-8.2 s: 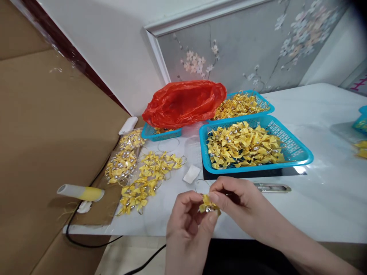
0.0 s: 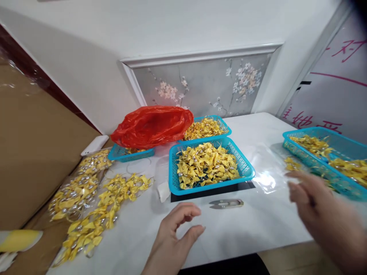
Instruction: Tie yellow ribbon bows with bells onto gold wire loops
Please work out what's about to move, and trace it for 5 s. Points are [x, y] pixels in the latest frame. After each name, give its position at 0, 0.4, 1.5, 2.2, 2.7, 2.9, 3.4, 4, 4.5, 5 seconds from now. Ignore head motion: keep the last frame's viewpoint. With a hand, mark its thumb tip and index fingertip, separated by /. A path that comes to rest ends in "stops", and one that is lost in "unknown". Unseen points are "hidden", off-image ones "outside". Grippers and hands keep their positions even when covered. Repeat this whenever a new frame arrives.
yellow ribbon bow with bell and gold loop: hidden hidden [221, 247] [213, 216] [209, 228] [208, 234] [205, 223] [204, 220] [204, 227] [206, 224]
metal thread snips: [227, 204] [226, 201] [246, 202] stops
left hand: [200, 223]/[200, 219] [193, 171]/[203, 168] [197, 205]/[198, 192] [209, 219]/[208, 223] [201, 221]/[203, 219] [211, 220]/[207, 232] [199, 207]/[200, 222] [198, 208]/[199, 220] [203, 209]/[201, 226] [202, 211]/[205, 225]
right hand: [283, 190]/[278, 179] [235, 199]/[230, 201] [217, 223]/[223, 249] [216, 214]/[212, 209] [214, 221]/[214, 236] [213, 224]/[214, 242] [213, 232]/[210, 236] [208, 228]/[216, 247] [208, 227]/[213, 245] [210, 216]/[215, 235]

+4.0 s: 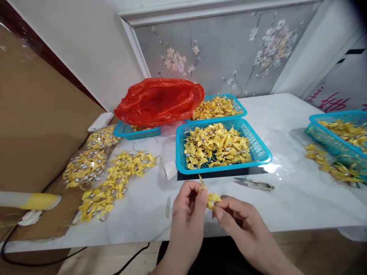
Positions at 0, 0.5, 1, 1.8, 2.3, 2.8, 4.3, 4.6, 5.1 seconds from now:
yellow ribbon bow with bell and gold loop: [210, 199] [211, 205] [213, 203] [215, 208] [214, 204] [214, 205] [216, 210] [215, 206] [215, 209]
left hand: [205, 186]/[206, 198] [211, 188]/[207, 204] [210, 190]/[212, 203] [219, 217]/[213, 198] [211, 202]/[207, 202] [205, 201]/[206, 206] [213, 204]/[207, 200] [208, 200]/[203, 201] [210, 200]/[205, 196]
right hand: [215, 206]/[222, 224] [216, 206]/[219, 222] [218, 195]/[222, 213] [219, 205]/[223, 222] [217, 205]/[214, 217] [230, 210]/[220, 199] [210, 195]/[215, 210] [220, 200]/[220, 209] [218, 200]/[223, 219]

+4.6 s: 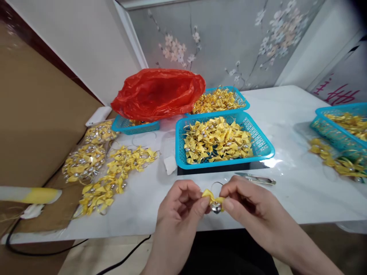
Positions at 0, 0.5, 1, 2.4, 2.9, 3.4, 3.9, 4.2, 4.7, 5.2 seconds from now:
yellow ribbon bow with bell and gold loop: [214, 202] [214, 205] [215, 205] [215, 210] [219, 214] [217, 209] [218, 212] [206, 200] [193, 194] [189, 195]
left hand: [207, 196]/[201, 197] [209, 196]/[204, 192] [221, 207]/[210, 191] [206, 199]/[208, 201] [215, 206]/[218, 210] [214, 209]/[221, 204] [214, 216]/[211, 205] [201, 205]/[199, 190] [197, 203]/[188, 185] [196, 202]/[188, 184]
right hand: [219, 196]/[220, 205] [217, 196]/[222, 214] [219, 197]/[223, 217] [218, 195]/[220, 212] [221, 201]/[225, 214] [220, 213]/[219, 213] [249, 201]/[234, 198] [251, 222]/[233, 197] [228, 194]/[210, 207] [207, 205]/[200, 214]

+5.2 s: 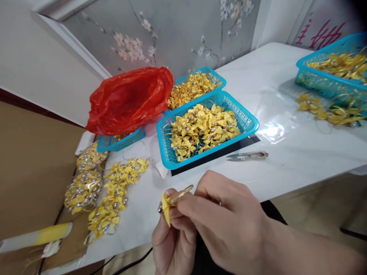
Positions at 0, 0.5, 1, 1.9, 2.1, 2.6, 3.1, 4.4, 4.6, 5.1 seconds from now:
yellow ribbon bow with bell and gold loop: [167, 205] [178, 204] [197, 204] [202, 199] [203, 198] [204, 198] [207, 204] [211, 205] [211, 202] [208, 198]
left hand: [177, 210]/[168, 193] [181, 213]/[170, 195] [198, 214]/[195, 199] [193, 204]/[201, 197] [193, 200]/[201, 192] [196, 200]/[201, 187] [200, 201]/[212, 194] [205, 203]/[216, 197] [202, 204]/[210, 197] [200, 204]/[205, 196]
right hand: [183, 213]/[181, 223] [198, 199]/[190, 214] [216, 196]/[204, 207] [212, 202]/[212, 211] [213, 200]/[212, 208] [216, 197]/[206, 203] [214, 196]/[210, 210] [218, 199]/[213, 213] [218, 196]/[209, 209] [218, 196]/[211, 211]

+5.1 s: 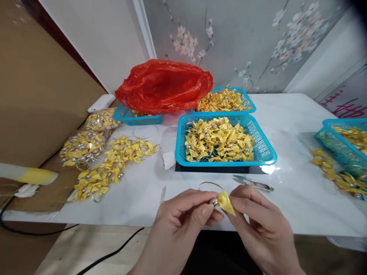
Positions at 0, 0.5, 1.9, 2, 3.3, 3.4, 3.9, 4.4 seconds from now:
yellow ribbon bow with bell and gold loop: [221, 201] [221, 209] [191, 192] [200, 203] [211, 205] [210, 204] stops
left hand: [214, 203]/[223, 197] [223, 219]/[225, 209] [194, 198]/[194, 188] [202, 206]/[196, 185] [203, 203]/[209, 216] [202, 202]/[208, 214] [198, 201]/[205, 211] [197, 202]/[206, 208]

